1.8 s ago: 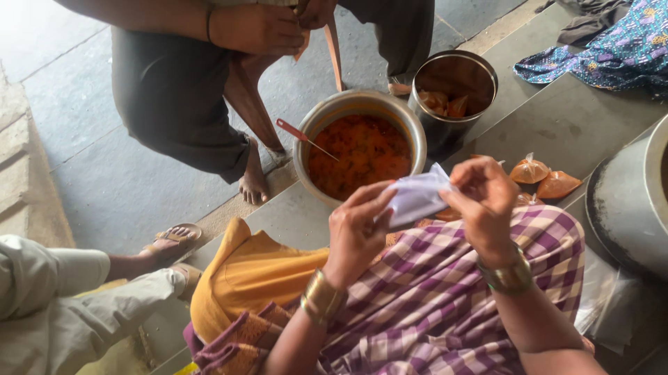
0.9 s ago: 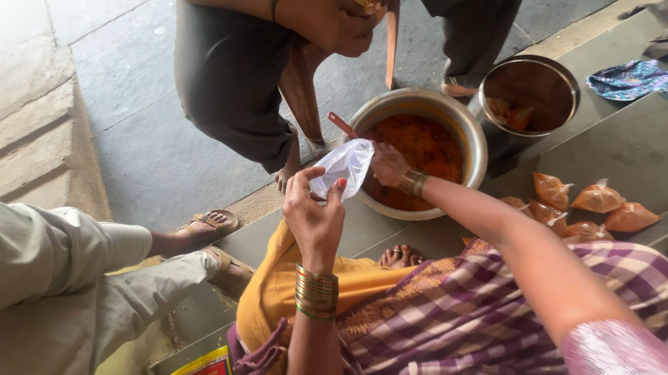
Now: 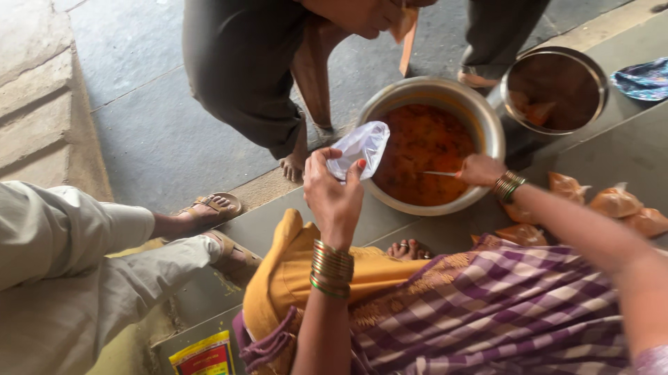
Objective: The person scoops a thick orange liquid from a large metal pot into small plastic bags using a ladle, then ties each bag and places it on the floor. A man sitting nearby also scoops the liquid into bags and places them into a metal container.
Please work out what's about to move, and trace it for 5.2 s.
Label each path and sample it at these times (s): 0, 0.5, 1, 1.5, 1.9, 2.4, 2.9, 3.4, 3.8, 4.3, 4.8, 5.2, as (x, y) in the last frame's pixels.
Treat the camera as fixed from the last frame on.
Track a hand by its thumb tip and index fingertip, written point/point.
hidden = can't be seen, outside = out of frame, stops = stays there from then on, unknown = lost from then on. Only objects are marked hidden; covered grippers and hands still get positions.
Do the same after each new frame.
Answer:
steel ladle with red handle: (436, 173) (457, 160) (429, 178) (450, 180) (439, 180) (470, 185) (495, 195) (495, 201) (484, 198) (489, 176) (468, 180) (470, 202)
small clear plastic bag: (360, 149) (381, 162) (380, 154) (385, 160) (380, 163) (386, 163) (405, 167) (406, 160) (407, 154) (403, 159) (414, 161) (431, 165)
left hand: (360, 161)/(336, 155) (376, 169)/(359, 164) (376, 167)/(360, 157) (383, 173)/(365, 160) (381, 177)/(361, 163) (388, 176)/(367, 162) (403, 177)/(386, 156) (413, 170)/(391, 146) (415, 167)/(389, 141) (411, 165)/(389, 142) (420, 172)/(400, 143) (431, 181)/(419, 146)
right hand: (460, 173)/(466, 174) (467, 165)/(470, 173) (445, 184)/(450, 188) (460, 185)/(464, 189) (459, 190)/(459, 195) (502, 204)/(495, 201) (539, 223)/(530, 211) (527, 230)/(522, 221) (515, 236)/(515, 220) (519, 214)/(516, 208) (480, 183)/(483, 188) (468, 159)/(463, 171)

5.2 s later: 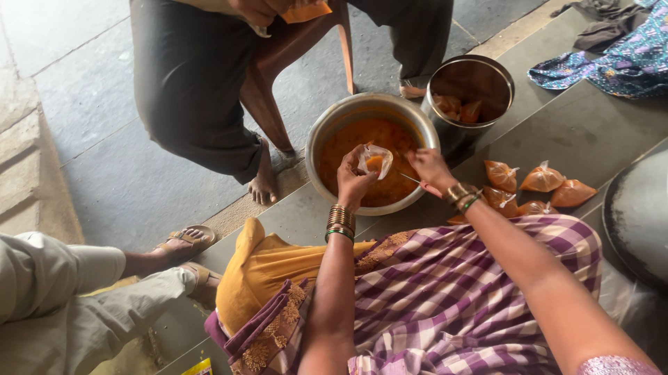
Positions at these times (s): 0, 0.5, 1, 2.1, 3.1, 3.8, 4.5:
small clear plastic bag: (375, 161) (382, 166) (386, 172) (408, 186) (406, 181) (405, 137) (394, 211)
left hand: (377, 175)/(362, 147) (382, 180)/(372, 149) (381, 182)/(377, 155) (392, 188)/(392, 177) (386, 180)/(388, 180) (384, 166)/(384, 164) (377, 188)/(376, 191)
right hand: (409, 154)/(409, 165) (404, 130)/(393, 147) (399, 156)/(400, 155) (423, 170)/(424, 172) (421, 168)/(417, 168) (425, 164)/(417, 168) (412, 184)/(407, 188)

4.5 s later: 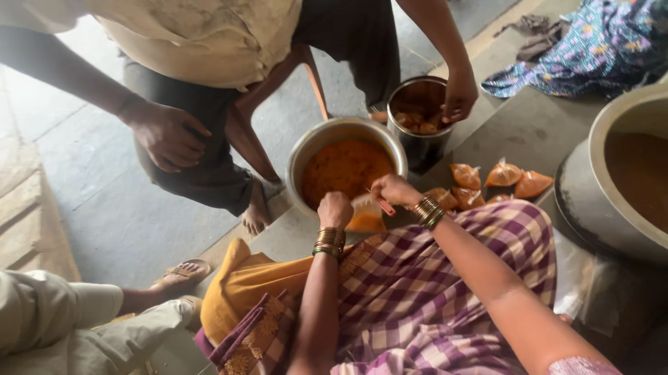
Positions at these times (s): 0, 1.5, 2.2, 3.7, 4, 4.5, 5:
small clear plastic bag: (364, 215) (371, 194) (366, 204) (374, 197) (367, 192) (361, 196) (369, 192)
left hand: (346, 194)/(346, 198) (358, 192)/(360, 193) (365, 195)/(366, 191) (367, 194)/(365, 195) (364, 186)/(365, 182) stops
right hand: (378, 188)/(374, 192) (378, 178)/(377, 176) (372, 185)/(369, 183) (367, 183)/(366, 181) (366, 191)/(366, 180) (364, 193)/(360, 180) (381, 178)/(375, 175)

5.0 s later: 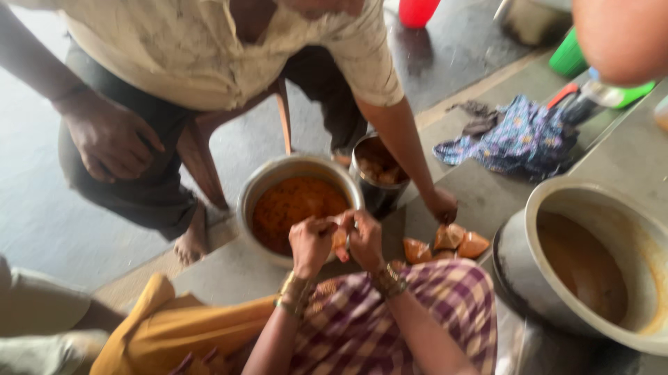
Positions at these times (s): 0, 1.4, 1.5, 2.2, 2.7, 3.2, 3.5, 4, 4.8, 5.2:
small clear plastic bag: (339, 235) (343, 236) (343, 239) (331, 229) (325, 245) (317, 244) (326, 234) (395, 226) (415, 230) (415, 230)
left hand: (332, 225)/(333, 222) (337, 231)/(336, 228) (338, 229)/(337, 228) (326, 223)/(323, 224) (324, 228)/(325, 226) (308, 223)/(310, 219) (318, 223)/(319, 217) (327, 268)/(330, 269) (312, 265)/(314, 267) (309, 263)/(314, 264)
right hand: (353, 222)/(347, 219) (344, 218)/(342, 212) (347, 216)/(343, 211) (337, 223)/(334, 216) (328, 233)/(329, 228) (333, 230)/(329, 226) (344, 221)/(339, 219) (404, 217)/(407, 218) (481, 266)/(485, 266) (467, 299)/(468, 300)

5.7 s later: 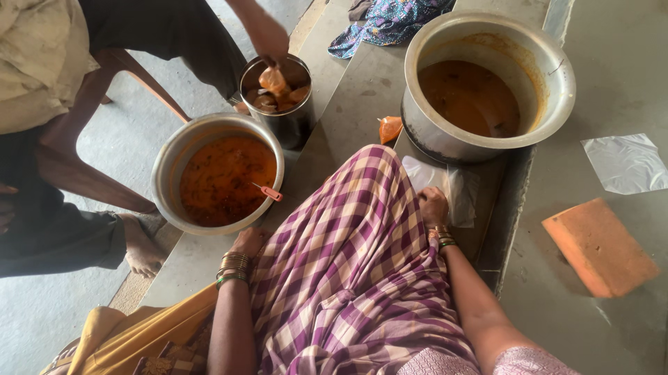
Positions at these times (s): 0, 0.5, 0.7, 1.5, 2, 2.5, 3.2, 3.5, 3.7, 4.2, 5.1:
small clear plastic bag: (426, 177) (425, 147) (363, 131) (237, 195) (226, 197) (237, 193) (238, 185) (240, 192) (245, 195) (208, 220) (175, 211)
left hand: (267, 236)/(271, 234) (265, 214)/(264, 212) (293, 205)/(285, 186) (239, 219)/(208, 194) (213, 214)/(205, 206) (221, 208)/(218, 205) (228, 205)/(213, 195) (217, 211)/(221, 201) (218, 213)/(227, 197) (175, 248)/(160, 217) (155, 218)/(156, 214)
right hand: (421, 195)/(419, 194) (432, 158)/(430, 155) (370, 152)/(370, 152) (236, 175)/(236, 173) (236, 204)/(230, 183) (253, 188)/(254, 179) (256, 174)/(255, 159) (262, 173)/(262, 170) (259, 179)/(261, 170) (282, 197)/(284, 195) (264, 196)/(266, 196)

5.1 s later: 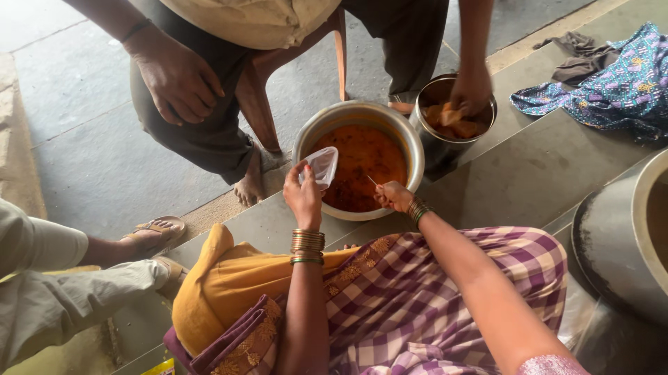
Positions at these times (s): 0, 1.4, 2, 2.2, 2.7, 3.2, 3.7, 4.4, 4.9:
steel ladle with red handle: (374, 182) (382, 168) (360, 194) (357, 188) (375, 178) (384, 182) (391, 192) (372, 203) (393, 177)
small clear plastic bag: (320, 167) (314, 175) (315, 179) (312, 179) (315, 173) (325, 172) (337, 172) (337, 174) (331, 171)
left hand: (306, 165)/(304, 160) (299, 177)/(300, 178) (299, 181)/(300, 181) (298, 181)/(300, 180) (310, 178)/(304, 173) (330, 183)/(313, 171) (342, 184)/(328, 166) (346, 179)/(324, 161) (340, 180)/(318, 163)
right hand: (376, 189)/(379, 191) (392, 188)/(389, 182) (371, 202)/(374, 207) (376, 200)/(372, 201) (397, 201)/(391, 195) (414, 212)/(407, 202) (428, 236)/(422, 218) (413, 247)/(403, 227) (416, 214)/(413, 202)

